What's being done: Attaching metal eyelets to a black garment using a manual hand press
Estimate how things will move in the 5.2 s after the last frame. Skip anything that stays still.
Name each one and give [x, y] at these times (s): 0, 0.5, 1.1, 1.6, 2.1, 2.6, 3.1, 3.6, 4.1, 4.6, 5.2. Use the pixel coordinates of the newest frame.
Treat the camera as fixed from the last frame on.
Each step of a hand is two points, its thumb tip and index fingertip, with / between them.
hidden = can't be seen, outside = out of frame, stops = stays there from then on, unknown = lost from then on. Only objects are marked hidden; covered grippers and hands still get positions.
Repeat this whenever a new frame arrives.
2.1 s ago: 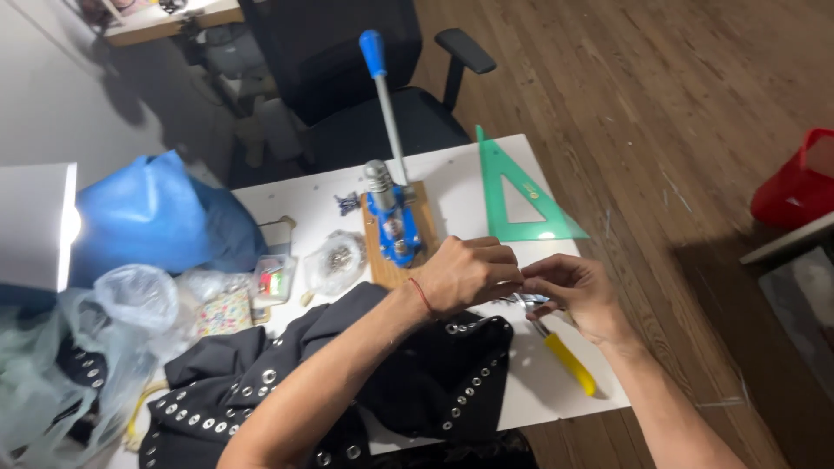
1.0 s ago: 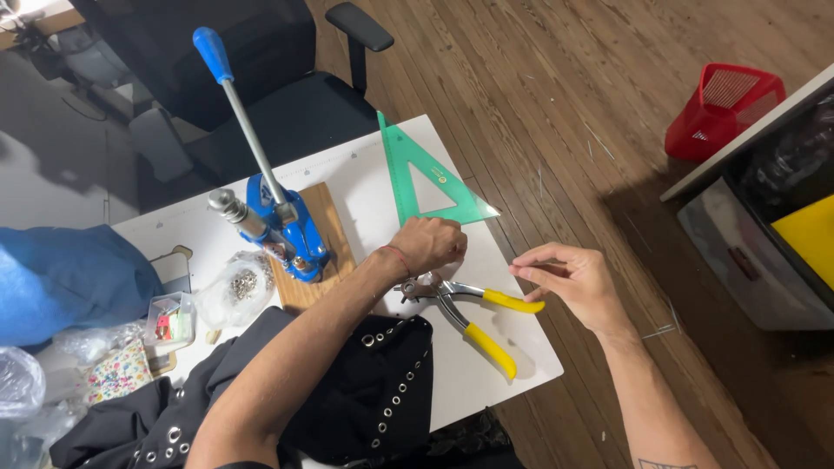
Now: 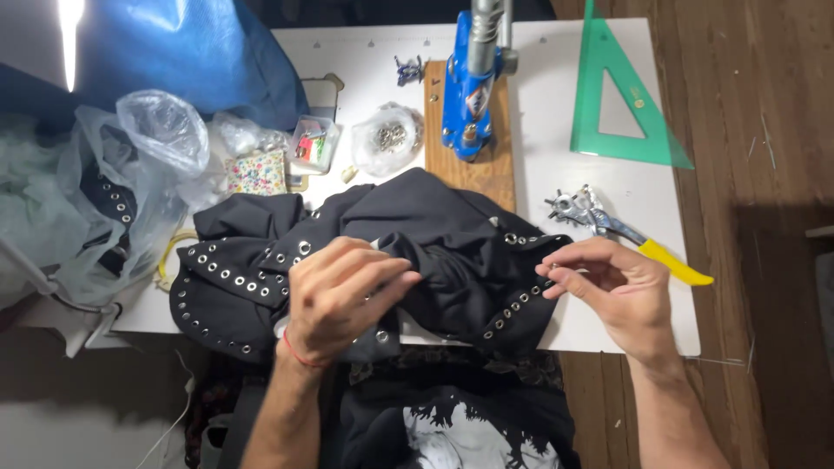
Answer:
black garment with metal eyelets: [384, 261] [392, 259] [394, 257] [387, 265] [394, 267] [393, 266] [390, 264] [388, 254] [382, 256] [406, 255] [411, 248]
left hand: [417, 269]/[403, 268] [378, 296]/[363, 260] [354, 323]/[347, 312] [346, 327]/[344, 340] [357, 351]/[356, 368] [357, 363]/[356, 377] [360, 369]/[361, 369] [408, 331]/[395, 311] [422, 299]/[422, 273] [449, 126]/[439, 123] [449, 102]/[443, 96]
right hand: [551, 279]/[554, 263] [427, 346]/[429, 332] [393, 324]/[403, 316] [406, 329]/[400, 315] [358, 359]/[365, 346] [363, 359]/[365, 352] [365, 373]/[374, 346] [435, 334]/[429, 332] [458, 290]/[446, 295] [475, 135]/[478, 144] [481, 116]/[489, 124]

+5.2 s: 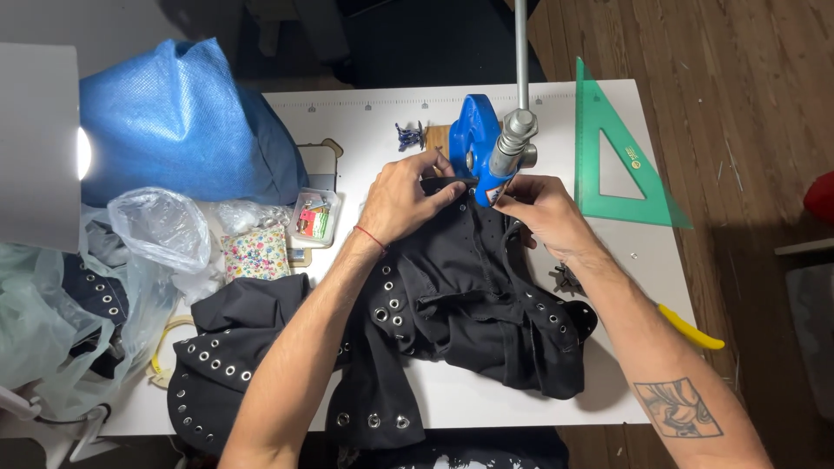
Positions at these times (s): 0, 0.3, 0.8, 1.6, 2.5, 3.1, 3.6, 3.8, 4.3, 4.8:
black garment with metal eyelets: [417, 313] [417, 314] [414, 323] [420, 323] [425, 323] [415, 326] [408, 325] [412, 331] [414, 323] [410, 335]
left hand: [459, 188]/[452, 179] [457, 185]/[451, 177] [477, 212]/[466, 201] [483, 222]/[472, 206] [482, 220]/[476, 200] [480, 224]/[467, 204] [480, 224]/[471, 202] [480, 225]/[471, 196] [479, 215]/[477, 204] [475, 215]/[474, 208]
right hand: [488, 193]/[496, 200] [485, 196]/[491, 200] [492, 192]/[501, 188] [612, 245]/[591, 237] [662, 262]/[678, 244] [554, 220]/[568, 204] [489, 202]/[505, 186] [486, 203]/[499, 194] stops

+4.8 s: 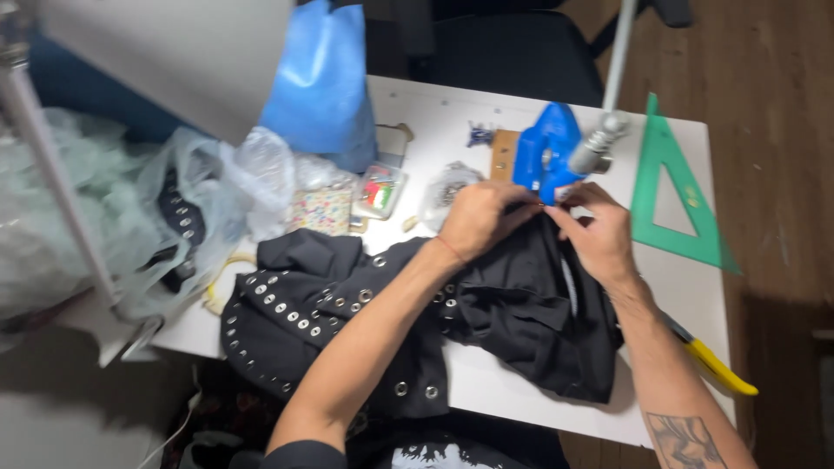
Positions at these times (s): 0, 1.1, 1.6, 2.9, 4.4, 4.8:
hand press lever with blue grip: [622, 46] [622, 46] [622, 46] [622, 46] [698, 78] [719, 128]
left hand: [536, 212]/[536, 205] [538, 206]/[529, 205] [534, 217]/[532, 218] [531, 223]/[539, 218] [519, 234]/[546, 211] [517, 236]/[544, 215]
right hand: [551, 202]/[559, 197] [555, 201]/[559, 201] [552, 215]/[552, 208] [552, 210]/[555, 204] outside/[787, 4] outside/[809, 100]

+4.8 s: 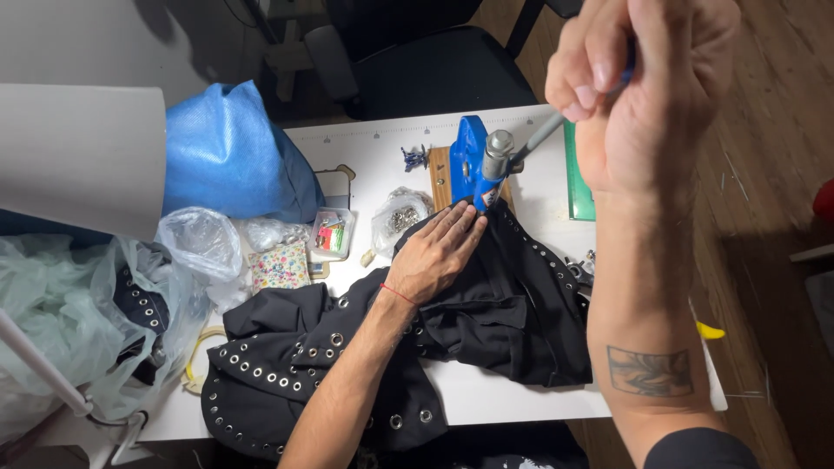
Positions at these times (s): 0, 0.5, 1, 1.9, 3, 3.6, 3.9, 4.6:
black garment with metal eyelets: [424, 326] [434, 325] [431, 317] [427, 321] [426, 344] [436, 365] [408, 373] [413, 370]
hand press lever with blue grip: [554, 124] [553, 158] [555, 196] [498, 56] stops
left hand: [466, 244]/[485, 218] [465, 246]/[487, 222] [466, 248]/[483, 222] [468, 238]/[483, 216] [488, 283]/[502, 260] [450, 293]/[447, 293] [359, 367]/[387, 372] [358, 436]/[367, 387]
right hand: outside/[615, 85] [675, 149]/[643, 203] [644, 290]/[627, 300] [508, 203]/[503, 208] [523, 250]/[513, 256] [576, 280]/[578, 274] outside/[500, 456] outside

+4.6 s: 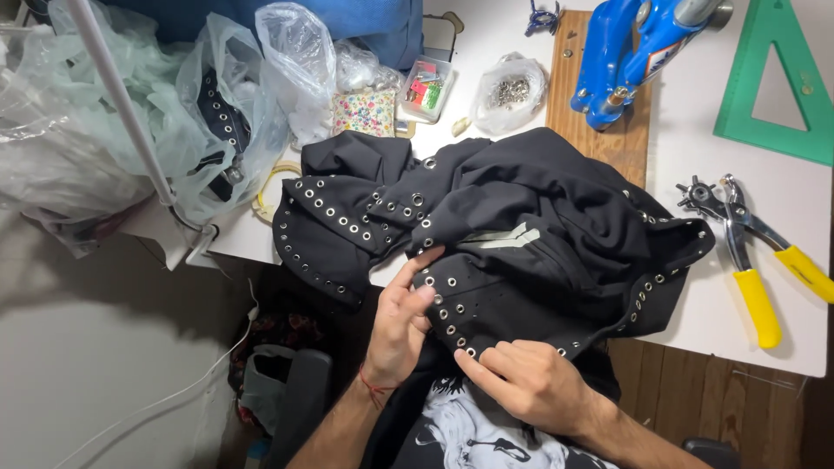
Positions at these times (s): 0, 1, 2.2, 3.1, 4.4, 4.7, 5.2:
black garment with metal eyelets: [502, 241] [481, 226] [474, 230] [470, 229] [483, 222] stops
left hand: [435, 287]/[445, 248] [456, 299]/[437, 244] [431, 249]/[413, 197] [443, 256]/[433, 225] [448, 275]/[431, 221] [450, 277]/[430, 222] [428, 295]/[424, 221]
right hand: [485, 358]/[463, 355] [524, 92]/[515, 101] [524, 97]/[519, 96] [525, 92]/[522, 93] [463, 254]/[460, 251] [458, 257]/[456, 258] [435, 293]/[453, 249]

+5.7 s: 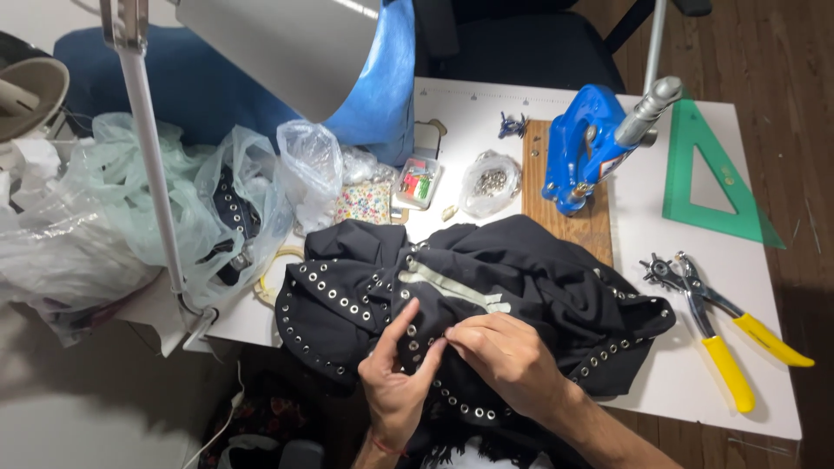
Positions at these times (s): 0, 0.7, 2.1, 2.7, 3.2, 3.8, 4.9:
black garment with metal eyelets: [476, 306] [475, 296] [463, 282] [468, 278] [467, 279] [470, 279] [457, 306]
left hand: [441, 341]/[413, 305] [466, 345]/[486, 328] [449, 348]/[456, 345] [456, 344]/[465, 338] [458, 343]/[465, 339] [458, 349]/[470, 342] [446, 322]/[401, 318]
right hand: [454, 343]/[452, 338] [467, 321]/[467, 323] [487, 345]/[470, 341] [491, 340]/[476, 336] [496, 340]/[478, 338] [496, 343]/[481, 339] [497, 185]/[493, 181]

